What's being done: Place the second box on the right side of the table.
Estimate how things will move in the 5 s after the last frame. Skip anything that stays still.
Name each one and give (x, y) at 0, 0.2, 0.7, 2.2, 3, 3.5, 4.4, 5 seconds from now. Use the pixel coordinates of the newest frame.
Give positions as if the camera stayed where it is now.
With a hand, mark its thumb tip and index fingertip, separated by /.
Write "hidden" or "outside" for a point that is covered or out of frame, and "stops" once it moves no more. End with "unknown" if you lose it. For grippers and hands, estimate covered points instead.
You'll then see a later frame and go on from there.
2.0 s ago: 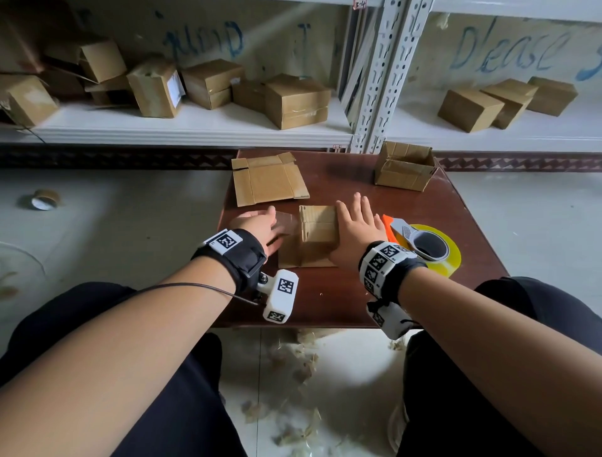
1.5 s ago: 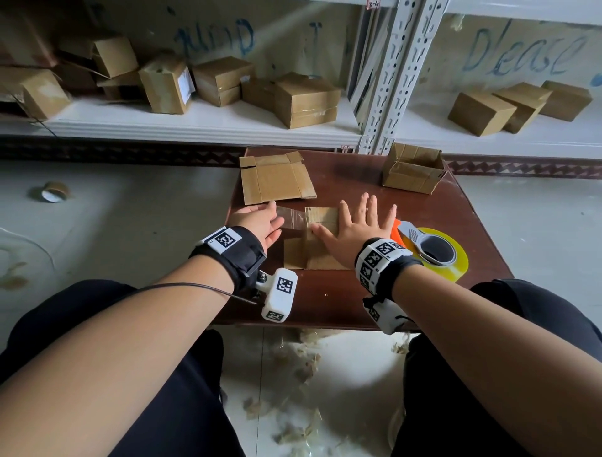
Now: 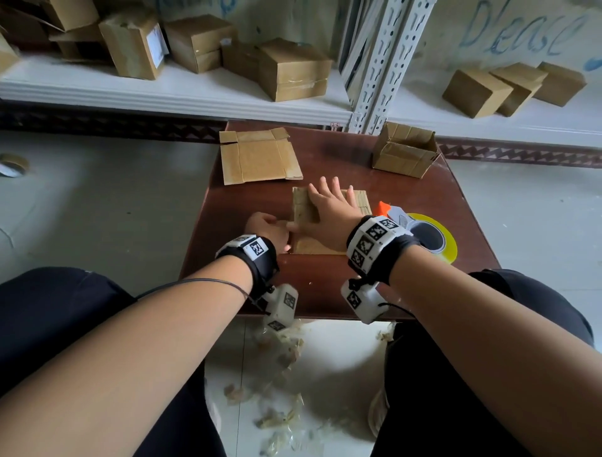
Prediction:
small brown cardboard box: (330, 221) (329, 219) (316, 227) (313, 159) (309, 162) (321, 162) (325, 159) (330, 143)
left hand: (288, 227)/(279, 220) (283, 238)/(287, 227) (290, 178)/(288, 203) (267, 107)/(260, 157) (275, 106)/(256, 158) (295, 124)/(277, 165) (316, 155)/(291, 100) (315, 137)/(288, 120)
right hand: (289, 222)/(312, 185) (315, 202)/(331, 174) (320, 204)/(341, 207) (373, 130)/(352, 167) (356, 141)/(340, 163) (345, 139)/(354, 170) (338, 143)/(358, 173) (349, 137)/(387, 124)

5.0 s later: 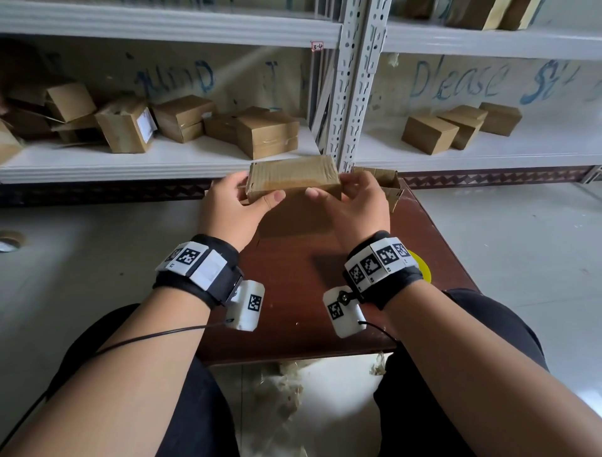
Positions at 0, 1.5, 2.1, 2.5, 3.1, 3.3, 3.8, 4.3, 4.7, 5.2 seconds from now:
small brown cardboard box: (294, 195) (293, 195) (302, 187) (299, 184) (299, 196) (313, 192) (290, 188) (272, 190) (291, 185) (294, 185)
left hand: (280, 192)/(258, 180) (280, 200)/(261, 188) (290, 191)/(274, 196) (276, 176)/(261, 204) (290, 185)/(273, 216) (296, 186)/(274, 223) (295, 193)/(271, 189) (279, 173)/(205, 173) (292, 178)/(259, 178) (306, 183)/(252, 163)
right hand: (308, 189)/(341, 174) (301, 199)/(329, 190) (312, 181)/(333, 165) (308, 178)/(321, 173) (323, 171)/(332, 155) (307, 182)/(348, 157) (303, 182)/(328, 160) (291, 197)/(292, 174) (278, 212)/(297, 159) (270, 228)/(320, 160)

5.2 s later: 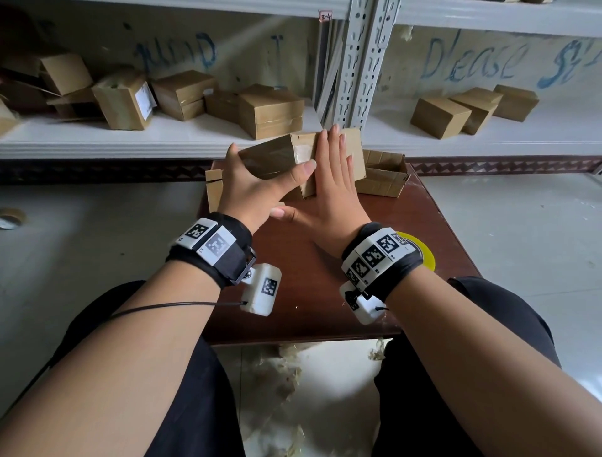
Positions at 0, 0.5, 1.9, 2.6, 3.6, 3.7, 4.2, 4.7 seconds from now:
small brown cardboard box: (297, 163) (292, 167) (294, 166) (301, 162) (287, 192) (286, 194) (288, 183) (298, 182)
left hand: (310, 160)/(254, 140) (286, 149)/(259, 159) (275, 146)/(264, 151) (263, 140)/(257, 141) (262, 180)/(236, 205) (255, 181)/(237, 208) (267, 165)/(263, 185) (267, 173)/(244, 208)
right hand: (271, 208)/(325, 137) (300, 170)/(334, 141) (302, 167)/(330, 185) (316, 161)/(337, 178) (310, 173)/(327, 182) (316, 172)/(326, 192) (320, 195)/(324, 181) (333, 176)/(329, 191)

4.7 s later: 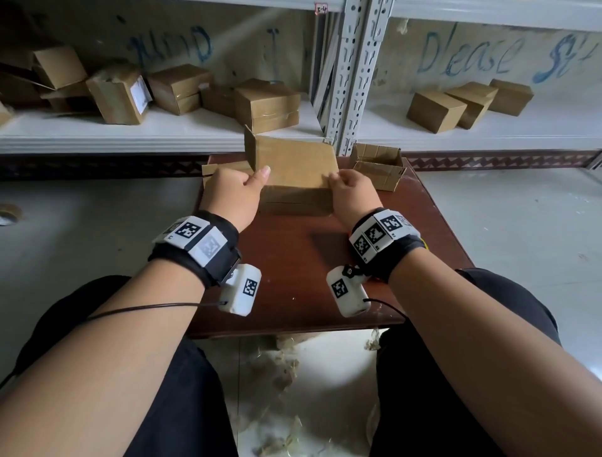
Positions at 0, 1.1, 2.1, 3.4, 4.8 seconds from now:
small brown cardboard box: (293, 173) (293, 175) (285, 174) (294, 197) (298, 171)
left hand: (263, 165)/(240, 200) (268, 157)/(241, 189) (287, 172)/(236, 188) (267, 151)/(264, 205) (238, 178)/(244, 183)
right hand: (328, 168)/(325, 183) (312, 167)/(320, 188) (310, 153)/(309, 191) (301, 192)/(326, 195) (342, 144)/(318, 163)

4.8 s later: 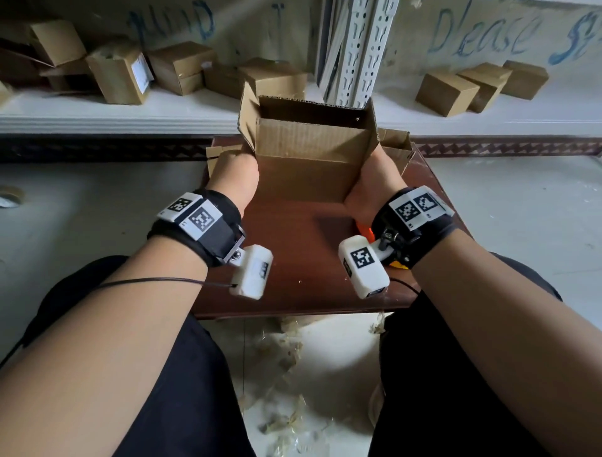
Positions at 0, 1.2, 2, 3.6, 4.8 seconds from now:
small brown cardboard box: (308, 151) (297, 204) (300, 208) (296, 205) (337, 152)
left hand: (246, 158)/(251, 164) (248, 146)/(252, 169) (243, 134)/(245, 151) (259, 175)/(255, 184) (294, 123)/(301, 130)
right hand: (353, 123)/(327, 143) (338, 150)/(336, 179) (368, 122)/(351, 147) (337, 155)/(336, 189) (394, 102)/(368, 133)

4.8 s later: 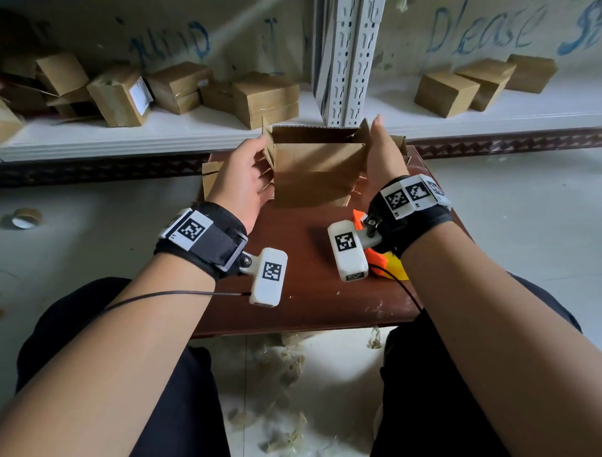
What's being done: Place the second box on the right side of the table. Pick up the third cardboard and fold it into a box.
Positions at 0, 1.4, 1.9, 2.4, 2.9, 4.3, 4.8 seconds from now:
small brown cardboard box: (316, 166) (386, 171) stops
flattened cardboard box: (214, 177) (214, 177) (214, 177) (214, 177) (214, 177) (253, 178) (244, 157)
left hand: (268, 141)/(278, 146) (371, 140)/(361, 145) (326, 135)/(327, 144) (203, 145)/(211, 156) (179, 153)/(189, 162) (229, 201)/(228, 195) (256, 169)/(258, 160)
right hand: (371, 112)/(353, 143) (430, 131)/(414, 150) (444, 122)/(438, 137) (310, 148)/(314, 162) (287, 165)/(287, 178) (302, 182)/(298, 177) (299, 188)/(283, 148)

